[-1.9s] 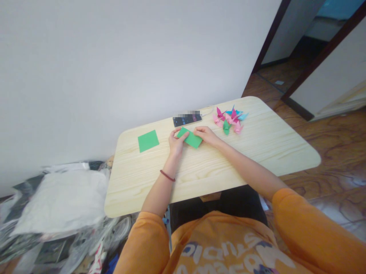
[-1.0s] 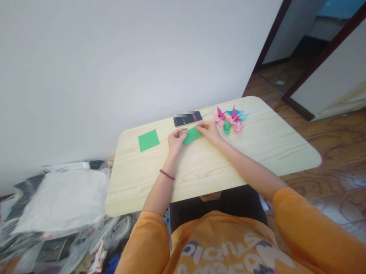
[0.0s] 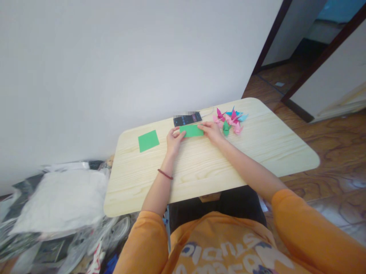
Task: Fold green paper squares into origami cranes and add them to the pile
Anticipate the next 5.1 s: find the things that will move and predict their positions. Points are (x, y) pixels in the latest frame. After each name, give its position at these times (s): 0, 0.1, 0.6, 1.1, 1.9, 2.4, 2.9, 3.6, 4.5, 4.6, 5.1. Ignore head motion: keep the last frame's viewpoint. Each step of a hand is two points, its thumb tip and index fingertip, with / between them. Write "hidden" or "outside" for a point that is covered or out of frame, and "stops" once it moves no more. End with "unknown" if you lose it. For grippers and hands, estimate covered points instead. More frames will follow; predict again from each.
left hand: (187, 130)/(180, 128) (186, 130)/(179, 129) (186, 131)/(179, 127) (190, 132)/(189, 129) (190, 131)/(188, 131) (190, 131)/(188, 131) (190, 131)/(187, 131) (189, 131)/(187, 131) (186, 130)/(185, 132) stops
right hand: (197, 126)/(198, 126) (196, 127)/(195, 123) (195, 134)/(192, 132) (194, 130)/(198, 128) (192, 131)/(193, 131) (193, 131)/(194, 131) (192, 131)/(194, 131) (192, 131)/(193, 131) (192, 130)/(196, 131) (193, 129)/(197, 131) (191, 127)/(199, 136)

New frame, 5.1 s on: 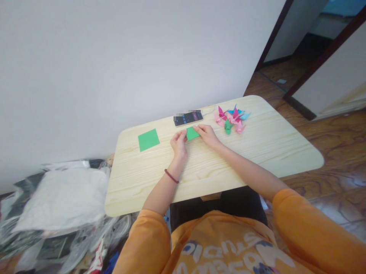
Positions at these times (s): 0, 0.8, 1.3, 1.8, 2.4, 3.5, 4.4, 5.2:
green origami paper: (192, 134) (194, 132) (187, 133) (190, 134) (196, 130) (188, 131) (191, 128) (192, 125)
left hand: (187, 130)/(185, 131) (189, 129)/(187, 131) (182, 128)/(181, 129) (188, 129)/(186, 129) (184, 131)/(184, 131) (187, 129)/(182, 130) (199, 135)/(190, 129) (197, 132)/(192, 129)
right hand: (192, 126)/(201, 135) (194, 125)/(199, 130) (196, 131)/(199, 134) (193, 130)/(196, 132) (198, 125)/(201, 127) (193, 129)/(194, 131) (195, 126)/(198, 129) (194, 127)/(198, 128)

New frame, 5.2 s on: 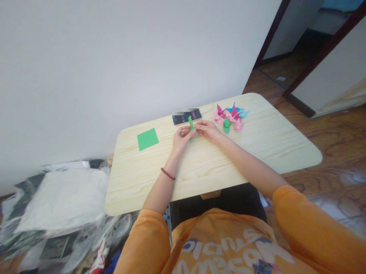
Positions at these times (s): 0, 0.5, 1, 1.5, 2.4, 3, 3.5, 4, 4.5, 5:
green origami paper: (191, 124) (193, 126) (192, 130) (190, 128) (191, 122) (185, 125) (189, 121) (186, 123) (187, 132) (188, 129)
left hand: (196, 131)/(191, 128) (191, 129)/(191, 128) (189, 127)/(190, 127) (188, 128)/(185, 126) (179, 125)/(185, 125) (191, 130)/(175, 122) (176, 125)/(173, 122) (176, 124)/(178, 127) (182, 128)/(176, 125) (186, 130)/(180, 124)
right hand: (193, 126)/(197, 127) (193, 126)/(198, 127) (193, 126)/(199, 127) (194, 130)/(194, 124) (194, 124)/(195, 124) (191, 130)/(194, 118) (194, 126)/(200, 117) (195, 129)/(192, 115) (199, 133)/(184, 123) (193, 133)/(190, 131)

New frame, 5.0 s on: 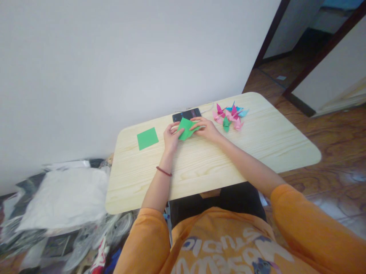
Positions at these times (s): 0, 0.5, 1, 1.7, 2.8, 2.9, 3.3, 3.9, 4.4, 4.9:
left hand: (185, 129)/(179, 123) (185, 129)/(183, 125) (181, 132)/(180, 126) (179, 133)/(179, 126) (187, 131)/(183, 124) (188, 131)/(184, 124) (189, 128)/(187, 128) (189, 128)/(183, 125) stops
right hand: (193, 132)/(190, 130) (196, 133)/(190, 133) (199, 129)/(193, 112) (199, 128)/(191, 109) (192, 135)/(192, 132) (194, 133)/(195, 131) (196, 126)/(199, 124) (193, 130)/(199, 126) stops

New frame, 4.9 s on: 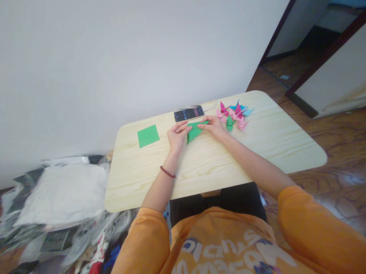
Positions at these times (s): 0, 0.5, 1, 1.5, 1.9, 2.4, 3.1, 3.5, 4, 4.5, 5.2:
green origami paper: (194, 131) (194, 131) (195, 130) (191, 126) (191, 126) (189, 127) (193, 129) (194, 129) (193, 127) (195, 125) (189, 120)
left hand: (193, 127)/(187, 122) (192, 126)/(187, 123) (192, 126)/(187, 124) (186, 124)/(180, 122) (186, 123)/(180, 121) (185, 124)/(178, 121) (190, 125)/(182, 122) (190, 126)/(183, 123) (188, 124)/(180, 123) (191, 125)/(183, 124) (185, 123)/(178, 125)
right hand: (196, 126)/(201, 124) (196, 126)/(201, 124) (197, 126)/(201, 123) (194, 130)/(197, 121) (194, 127)/(196, 122) (201, 116)/(201, 117) (199, 119)/(205, 123) (202, 112)/(206, 121) (200, 111)/(201, 124) (196, 118)/(200, 127) (190, 123)/(197, 129)

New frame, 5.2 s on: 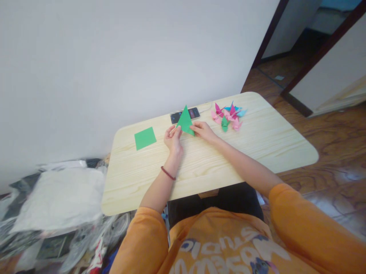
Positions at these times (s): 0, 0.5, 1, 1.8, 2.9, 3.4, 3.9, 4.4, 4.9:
green origami paper: (185, 122) (182, 122) (180, 120) (184, 124) (187, 128) (190, 125) (189, 133) stops
left hand: (181, 125)/(174, 127) (177, 125)/(171, 127) (175, 125)/(169, 127) (186, 126)/(178, 129) (184, 129)/(177, 121) (188, 130)/(185, 124) (188, 128)/(183, 123) (188, 127)/(183, 125) (187, 127)/(183, 127)
right hand: (186, 125)/(193, 131) (187, 127)/(193, 134) (187, 125)/(198, 134) (187, 132)/(188, 120) (193, 133)/(188, 129) (192, 126)/(194, 124) (190, 132)/(194, 130) stops

